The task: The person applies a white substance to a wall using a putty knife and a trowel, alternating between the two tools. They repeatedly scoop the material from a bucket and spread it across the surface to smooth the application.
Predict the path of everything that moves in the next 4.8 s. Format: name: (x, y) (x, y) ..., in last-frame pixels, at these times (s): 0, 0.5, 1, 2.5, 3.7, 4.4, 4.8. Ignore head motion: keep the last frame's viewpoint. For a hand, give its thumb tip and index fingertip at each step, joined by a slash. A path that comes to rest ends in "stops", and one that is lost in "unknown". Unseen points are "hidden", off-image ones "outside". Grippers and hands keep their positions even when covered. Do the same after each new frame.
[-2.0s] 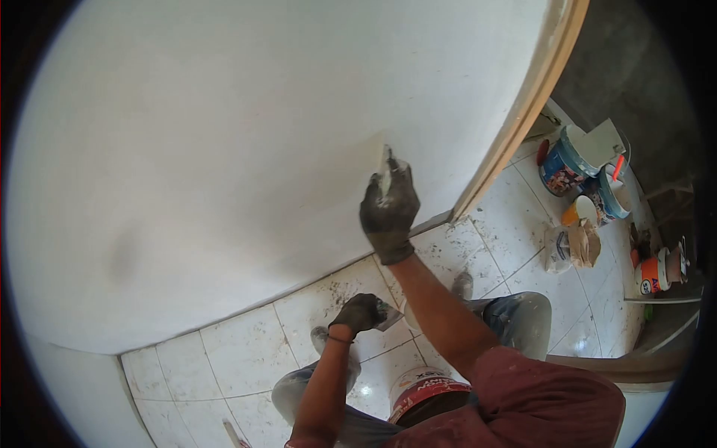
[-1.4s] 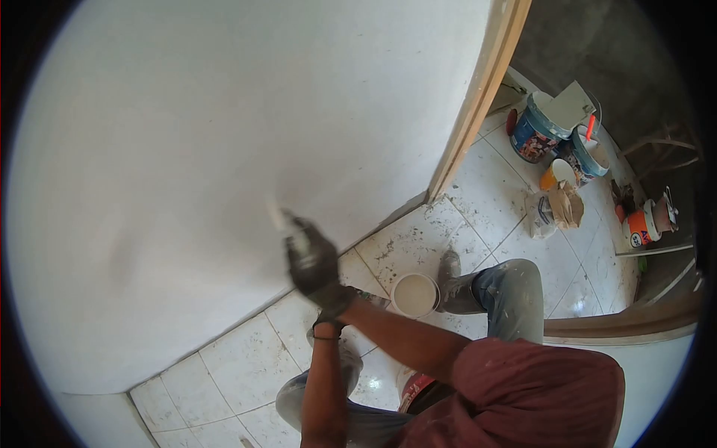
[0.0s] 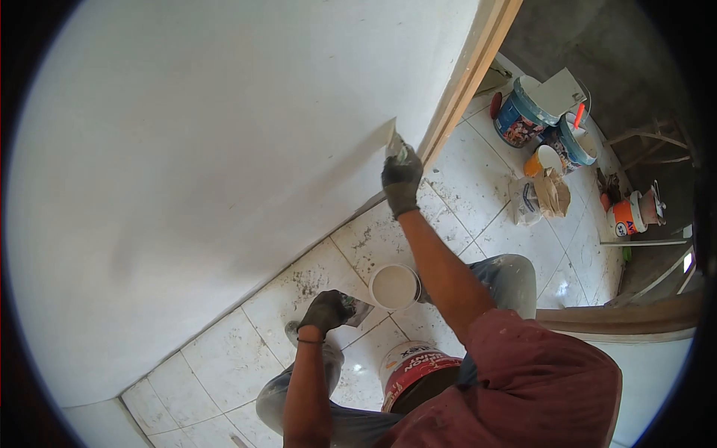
wide putty scraper with green grip: (393, 139) (239, 229) (193, 241) (438, 163) (274, 250) (371, 178) (438, 120)
metal putty scraper with green grip: (357, 310) (362, 310) (355, 307) (357, 313) hidden (382, 351) (380, 349)
left hand: (353, 310)/(341, 303) (352, 310)/(346, 301) (348, 310)/(339, 302) (353, 311)/(342, 309) (392, 348)/(389, 329) (382, 345)/(379, 338) (383, 348)/(377, 337)
right hand: (394, 156)/(397, 138) (235, 256)/(236, 237) (218, 228)/(204, 226) (436, 162)/(435, 157) (265, 264)/(275, 242) (385, 173)/(366, 170) (454, 120)/(449, 119)

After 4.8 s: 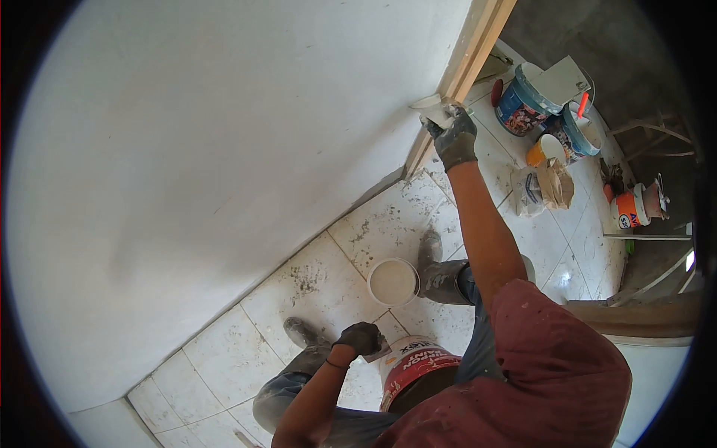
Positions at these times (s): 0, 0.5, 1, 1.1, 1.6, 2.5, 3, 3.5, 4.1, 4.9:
wide putty scraper with green grip: (435, 110) (406, 152) (421, 152) (416, 151) (305, 226) (424, 130) (412, 167) (394, 176) (364, 189) (297, 225)
left hand: (380, 348)/(374, 336) (376, 343)/(370, 334) (375, 342)/(368, 335) (376, 340)/(369, 333) (388, 349)/(386, 332) (379, 349)/(375, 343) (379, 348)/(372, 341) (381, 344)/(373, 340) (387, 350)/(381, 345) (391, 346)/(389, 331)
right hand: (453, 109)/(447, 108) (417, 135)/(413, 133) (419, 158)/(421, 149) (413, 156)/(415, 147) (296, 242)/(301, 224) (439, 126)/(429, 124) (409, 174)/(413, 167) (394, 185)/(399, 172) (362, 198)/(364, 188) (317, 218)/(300, 219)

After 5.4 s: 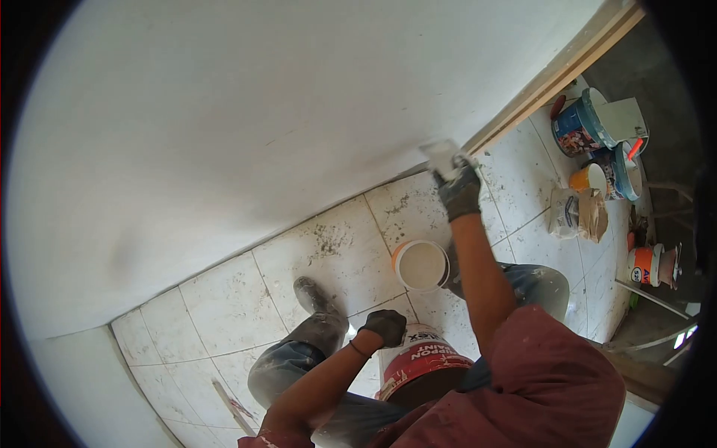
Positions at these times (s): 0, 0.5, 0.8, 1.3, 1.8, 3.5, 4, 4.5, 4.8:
wide putty scraper with green grip: (443, 157) (402, 181) (343, 196) (269, 228) (293, 206) (506, 440) (535, 443) (512, 376) (498, 405)
metal putty scraper with green grip: hidden hidden hidden hidden hidden outside outside (403, 447) (383, 431)
left hand: (402, 335)/(396, 329) (400, 331)/(400, 324) (405, 331)/(409, 318) (410, 334)/(416, 320) (409, 332)/(413, 318) outside outside outside outside/(368, 429)
right hand: (460, 156)/(454, 150) (411, 176)/(408, 173) (337, 202)/(345, 184) (268, 240)/(270, 231) (312, 202)/(302, 197) (521, 435)/(509, 438) (521, 444)/(540, 445) (542, 378)/(549, 362) (518, 416)/(516, 397)

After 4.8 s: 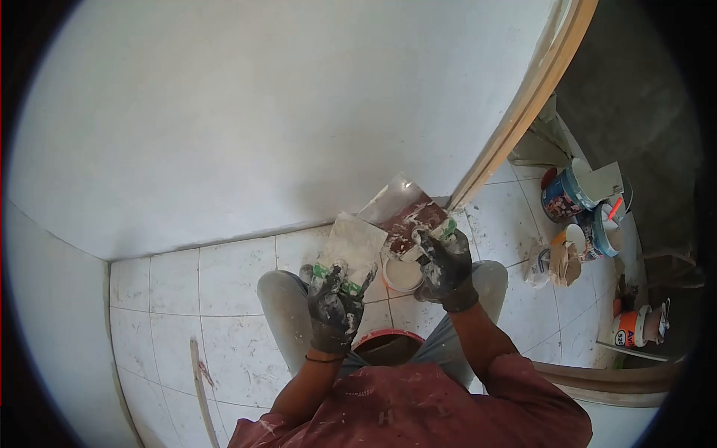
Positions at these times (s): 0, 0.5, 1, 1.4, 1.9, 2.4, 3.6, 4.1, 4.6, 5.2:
wide putty scraper with green grip: (408, 213) (431, 243) (405, 263) (401, 275) (403, 262) (405, 272) (463, 255) (475, 216) (462, 255) (468, 228)
metal putty scraper with green grip: (350, 253) (314, 215) (314, 210) (321, 211) (325, 214) (326, 217) (417, 230) (426, 242) (417, 234) (412, 246)
left hand: (338, 270)/(341, 255) (307, 232)/(310, 217) (304, 220)/(309, 209) (310, 218)/(315, 213) (319, 226)/(320, 219) (326, 237)/(322, 223) (407, 244)/(414, 229) (396, 259)/(409, 236) (398, 260)/(401, 249) (394, 276)/(401, 251)
right hand: (424, 236)/(420, 219) (425, 244)/(430, 243) (407, 268)/(410, 267) (406, 278)/(409, 277) (406, 265)/(410, 263) (412, 270)/(415, 270) (479, 277)/(483, 249) (493, 250)/(496, 228) (461, 268)/(463, 253) (492, 240)/(477, 231)

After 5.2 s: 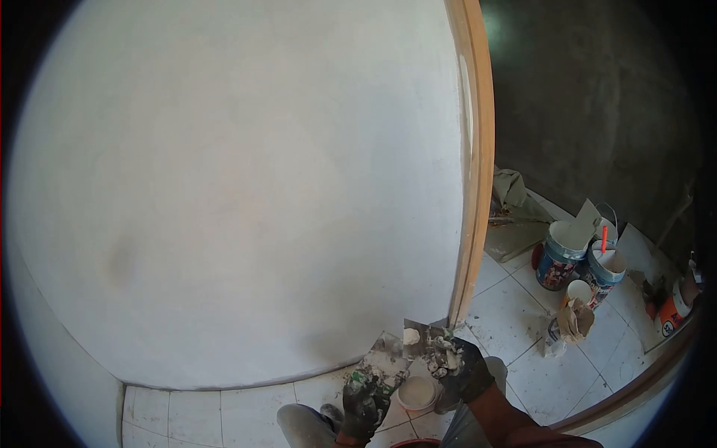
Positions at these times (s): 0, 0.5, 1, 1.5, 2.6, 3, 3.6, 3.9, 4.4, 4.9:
wide putty scraper with green grip: (425, 340) (421, 319) (401, 366) (411, 360) (448, 196) (466, 177) (299, 211) (249, 228) (272, 214) (286, 187)
metal putty scraper with green grip: (383, 363) (382, 362) (370, 362) (383, 359) (360, 390) (364, 395) (365, 389) (363, 388) (362, 389) (359, 393)
left hand: (372, 385)/(378, 369) (354, 390)/(363, 372) (376, 384)/(365, 366) (372, 388)/(374, 373) (353, 391)/(354, 389) (355, 394)/(357, 393) (358, 388)/(363, 385) (356, 387)/(361, 384) (357, 389)/(357, 384) (355, 393)/(352, 391)
right hand: (447, 343)/(433, 340) (434, 340)/(434, 321) (410, 372)/(404, 366) (419, 369)/(414, 361) (449, 206)/(454, 196) (463, 187)/(471, 177) (290, 227)/(302, 209) (245, 249)/(251, 229) (288, 218)/(270, 209) (307, 192)/(294, 188)

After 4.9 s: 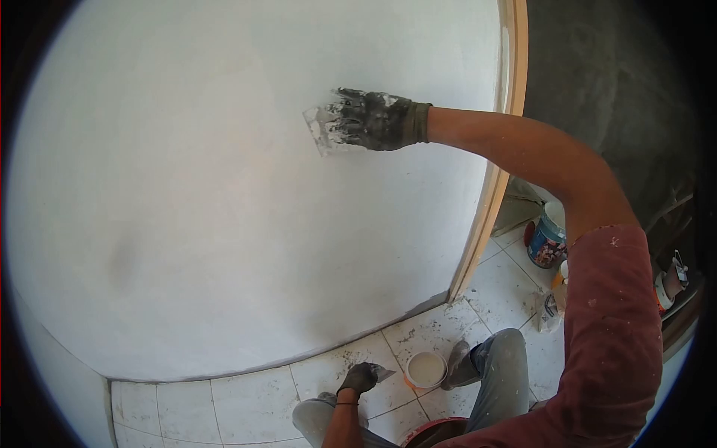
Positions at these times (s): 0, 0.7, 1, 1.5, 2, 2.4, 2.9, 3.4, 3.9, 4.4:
wide putty scraper with green grip: (329, 128) (467, 138) (492, 142) (486, 115) (464, 105) (325, 96) (260, 162) (421, 132) (466, 171) (465, 154)
right hand: (357, 136)/(339, 130) (478, 155)/(468, 138) (493, 151)/(496, 144) (490, 125)/(493, 118) (464, 111)/(467, 104) (316, 115)/(326, 101) (276, 178)/(272, 160) (430, 146)/(416, 134) (469, 186)/(466, 168) (463, 158)/(466, 154)

